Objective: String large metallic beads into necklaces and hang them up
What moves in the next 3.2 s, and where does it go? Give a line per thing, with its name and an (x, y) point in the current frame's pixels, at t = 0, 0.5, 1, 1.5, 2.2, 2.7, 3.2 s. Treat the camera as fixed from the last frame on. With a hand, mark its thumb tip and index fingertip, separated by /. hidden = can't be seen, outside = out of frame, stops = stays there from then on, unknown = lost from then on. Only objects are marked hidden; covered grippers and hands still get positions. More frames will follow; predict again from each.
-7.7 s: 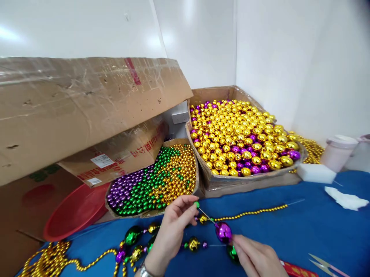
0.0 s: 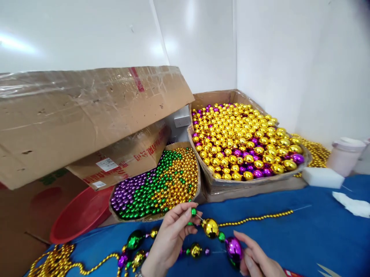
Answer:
gold, green and purple bead necklace: (154, 234) (154, 234) (154, 234) (154, 234) (172, 229) (158, 236) (158, 237)
long beading needle: hidden hidden hidden (266, 206) (275, 199) (290, 195) (278, 197)
large purple bead: hidden (262, 246) (199, 260) stops
large green bead: hidden (241, 254) (241, 254) hidden hidden (184, 273) (177, 254)
large gold bead: hidden (251, 234) (267, 248) (276, 251) (230, 259) stops
small green bead: (194, 212) (248, 223) hidden hidden (241, 255) stops
left hand: (192, 210)/(197, 206) (245, 220)/(249, 222) (260, 206)/(266, 211) (257, 240)/(252, 217) (184, 266)/(193, 252) outside/(189, 251) (181, 266)/(176, 236)

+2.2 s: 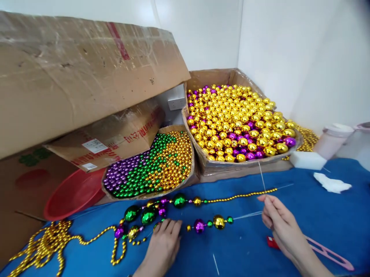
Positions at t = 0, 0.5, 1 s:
gold, green and purple bead necklace: (162, 206) (149, 213) (149, 213)
long beading needle: (262, 178) (276, 175) (265, 176)
large green bead: hidden (174, 241) (168, 226)
left hand: (175, 236)/(183, 225) (185, 250)/(180, 223) (172, 236)/(168, 212)
right hand: (265, 199)/(257, 198) (274, 194)/(267, 193) (261, 199)/(255, 195)

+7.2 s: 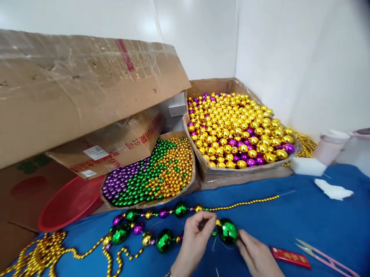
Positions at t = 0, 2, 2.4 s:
large green bead: (228, 232) hidden (238, 224)
left hand: (215, 217)/(217, 220) (246, 143)/(236, 143) (247, 146)/(245, 141)

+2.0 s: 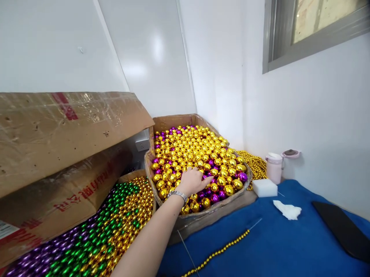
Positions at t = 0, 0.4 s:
left hand: (209, 181)/(201, 181) (212, 183)/(210, 177)

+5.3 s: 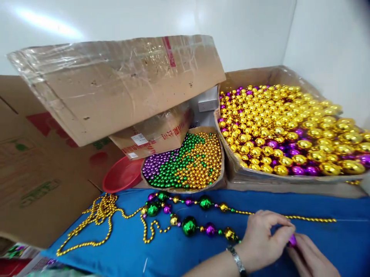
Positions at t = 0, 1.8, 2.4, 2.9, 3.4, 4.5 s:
gold, green and purple bead necklace: (188, 204) (244, 220) (272, 209) (212, 200) (193, 201) (189, 215)
large green bead: hidden (281, 228) (288, 227) (270, 224) hidden (275, 268)
large purple bead: (292, 240) (302, 221) (313, 232) (290, 236) (275, 239) (279, 254)
left hand: (293, 230)/(298, 229) (305, 187)/(303, 194) (304, 187)/(297, 193) (279, 187)/(272, 195) (303, 226)/(297, 235) (295, 205)/(285, 212)

